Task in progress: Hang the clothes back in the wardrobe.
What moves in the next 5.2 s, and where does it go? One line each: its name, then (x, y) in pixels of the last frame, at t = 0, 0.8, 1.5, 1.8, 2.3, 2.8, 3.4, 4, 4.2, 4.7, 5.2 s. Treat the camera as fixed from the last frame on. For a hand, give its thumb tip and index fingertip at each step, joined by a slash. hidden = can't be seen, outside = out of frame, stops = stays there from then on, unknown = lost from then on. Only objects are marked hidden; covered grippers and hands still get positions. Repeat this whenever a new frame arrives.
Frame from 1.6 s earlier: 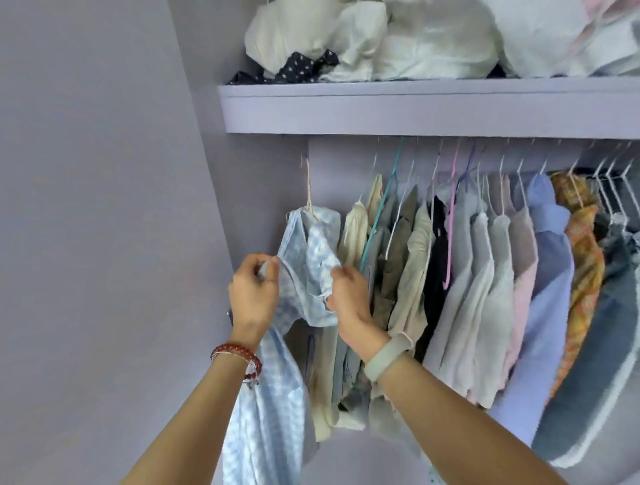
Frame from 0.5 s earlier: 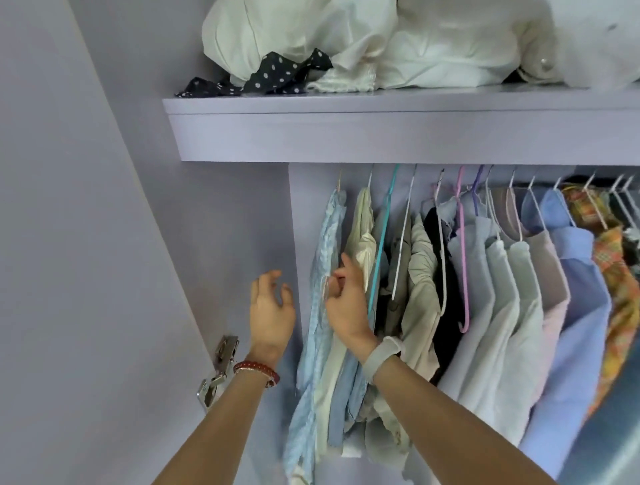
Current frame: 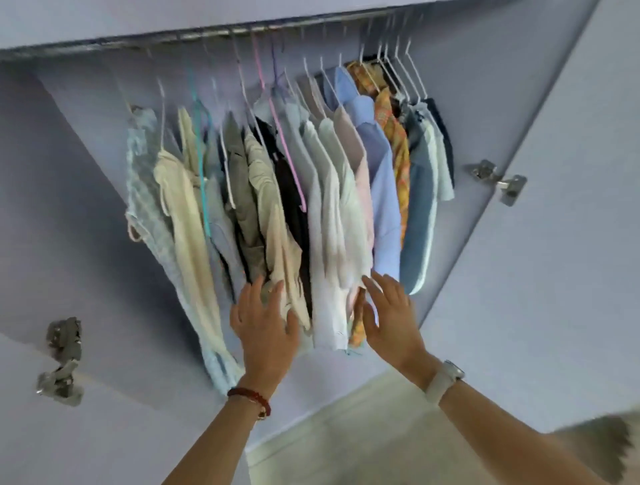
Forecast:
left hand: (289, 312)/(280, 285) outside outside outside outside outside outside outside outside outside outside
right hand: (367, 308)/(364, 285) outside outside outside outside outside outside outside outside outside outside

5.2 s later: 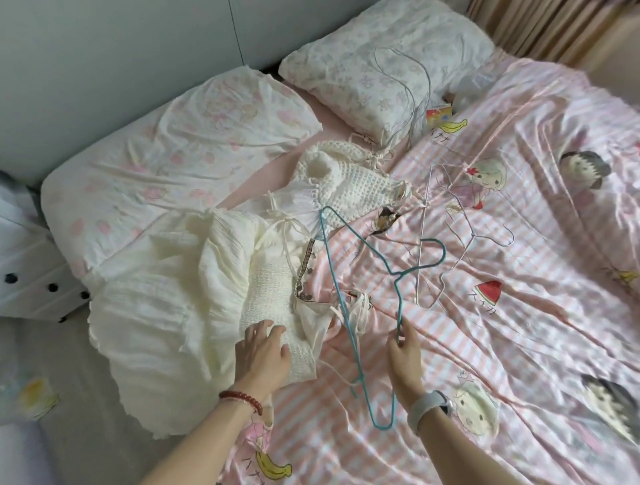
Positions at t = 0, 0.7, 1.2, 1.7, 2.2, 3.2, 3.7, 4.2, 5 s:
cream smocked dress: (210, 310) (217, 292) (222, 304) (230, 317) (209, 331) (172, 385) (218, 302) (213, 299) (152, 384)
teal plastic hanger: (372, 305) (375, 298) (375, 309) (368, 308) (335, 278) (411, 363) (414, 276) (382, 279) (352, 382)
left hand: (285, 337)/(285, 319) (313, 277)/(308, 269) (287, 244)/(293, 217) (274, 218)/(281, 221) (243, 233)/(239, 216) (274, 415)/(287, 384) (323, 317)/(333, 303) (261, 333)/(280, 321) outside
right hand: (390, 335)/(389, 319) (396, 255)/(385, 265) (403, 278)/(390, 291) (399, 276)/(386, 292) (371, 236)/(352, 257) (564, 368)/(487, 388) (477, 259)/(444, 267) (442, 264)/(425, 267) (418, 330)/(402, 352)

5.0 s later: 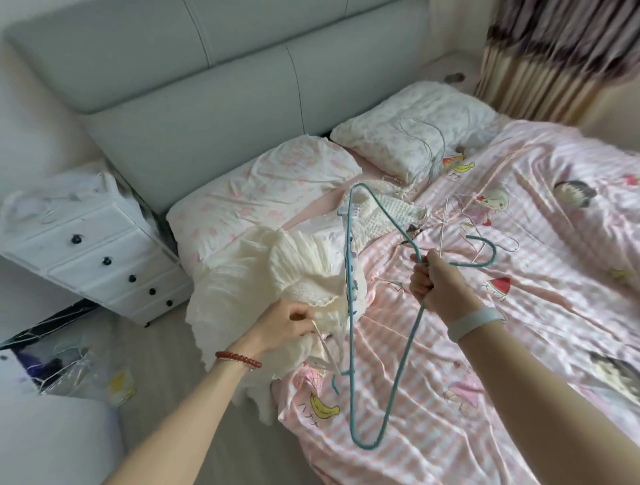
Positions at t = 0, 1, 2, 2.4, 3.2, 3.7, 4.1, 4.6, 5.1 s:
cream smocked dress: (265, 290) (321, 396) (335, 434) outside hidden hidden hidden hidden hidden
teal plastic hanger: (385, 300) (478, 409) (476, 436) outside hidden hidden hidden hidden hidden
left hand: (314, 327)/(312, 334) outside/(362, 433) (401, 457)/outside outside unknown
right hand: (424, 255)/(412, 259) (469, 374)/(464, 369) (481, 406)/(474, 407) (457, 464)/(463, 478) unknown

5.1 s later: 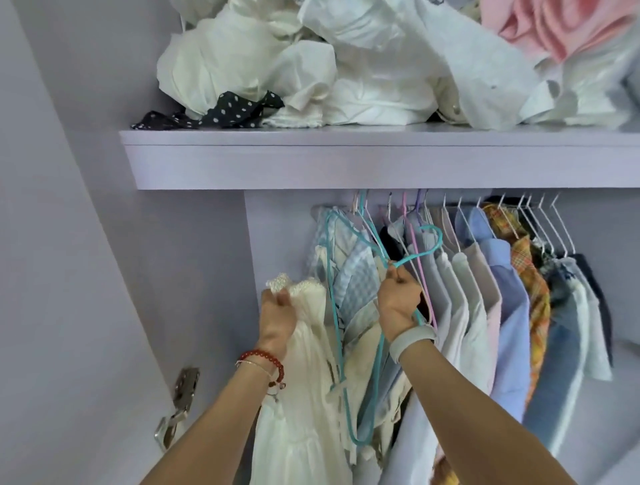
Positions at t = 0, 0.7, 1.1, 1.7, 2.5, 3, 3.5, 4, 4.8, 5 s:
light blue checked dress: (350, 275) (313, 289) (313, 289) (313, 289) (313, 289) hidden hidden hidden hidden hidden
cream smocked dress: (300, 390) (260, 353) (263, 318) (275, 324) (315, 428) hidden hidden hidden hidden hidden
teal plastic hanger: (365, 310) (293, 276) (295, 264) (312, 269) (324, 227) hidden hidden hidden hidden hidden
left hand: (279, 293)/(277, 295) (237, 264)/(235, 255) (247, 235)/(249, 238) (261, 253)/(259, 254) (354, 285)/(353, 260) outside unknown
right hand: (395, 269)/(386, 268) (305, 236)/(305, 224) (310, 210)/(312, 198) (317, 215)/(323, 210) (425, 311)/(419, 286) outside unknown

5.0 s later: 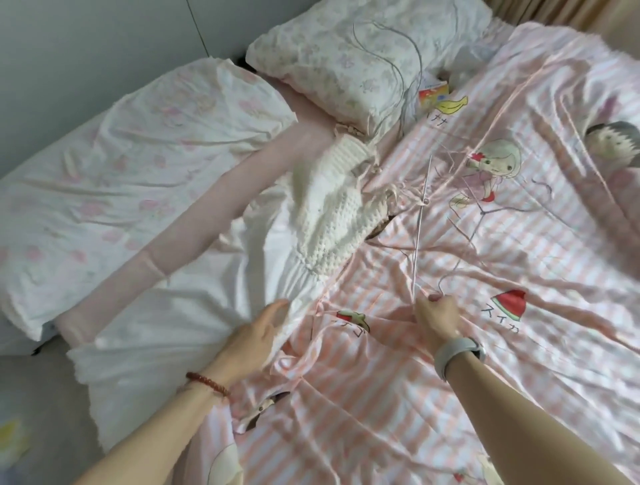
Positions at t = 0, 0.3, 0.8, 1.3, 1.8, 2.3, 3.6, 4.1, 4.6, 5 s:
white wire hanger: (450, 220) (437, 255) (435, 266) (442, 290) (427, 238) (396, 229) hidden hidden hidden hidden
white crochet-top dress: (245, 280) (251, 334) (266, 335) (262, 350) (285, 347) (188, 396) hidden hidden outside outside
left hand: (271, 321)/(289, 297) (293, 423)/(306, 410) (371, 261)/(367, 221) (352, 316)/(343, 292) (305, 233)/(306, 181) unknown
right hand: (419, 297)/(427, 298) (420, 350)/(416, 327) (443, 291)/(445, 289) (459, 283)/(458, 262) (479, 225)/(466, 232) (547, 185)/(505, 208) unknown

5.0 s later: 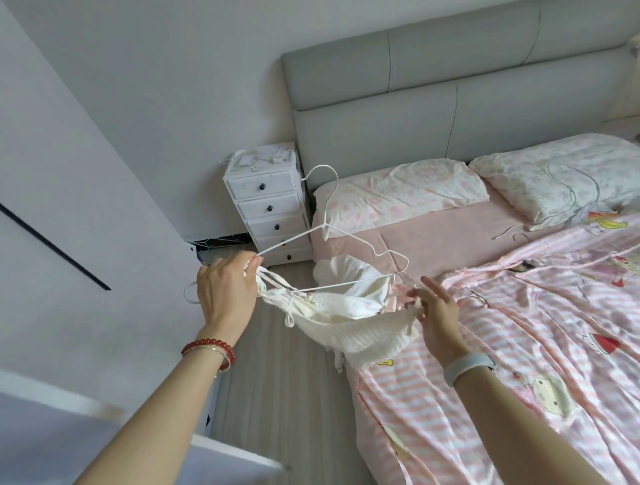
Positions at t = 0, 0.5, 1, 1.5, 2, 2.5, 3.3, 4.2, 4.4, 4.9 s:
white wire hanger: (310, 265) (300, 271) (282, 262) (285, 261) (257, 255) (294, 277) (289, 287) outside outside hidden
white crochet-top dress: (350, 320) (349, 317) (339, 317) (348, 315) (343, 319) (347, 315) (327, 322) outside outside hidden
left hand: (252, 259)/(252, 261) (233, 275)/(237, 275) (214, 274)/(221, 278) (219, 273)/(227, 276) (206, 280)/(212, 282) (229, 284)/(232, 281) (222, 311)/(225, 303) outside unknown
right hand: (414, 295)/(418, 277) (442, 259)/(438, 254) (416, 261)/(413, 252) (425, 270)/(428, 257) (428, 296)/(428, 297) (439, 257)/(426, 243) (374, 247)/(345, 252) (200, 448)/(149, 467) outside unknown

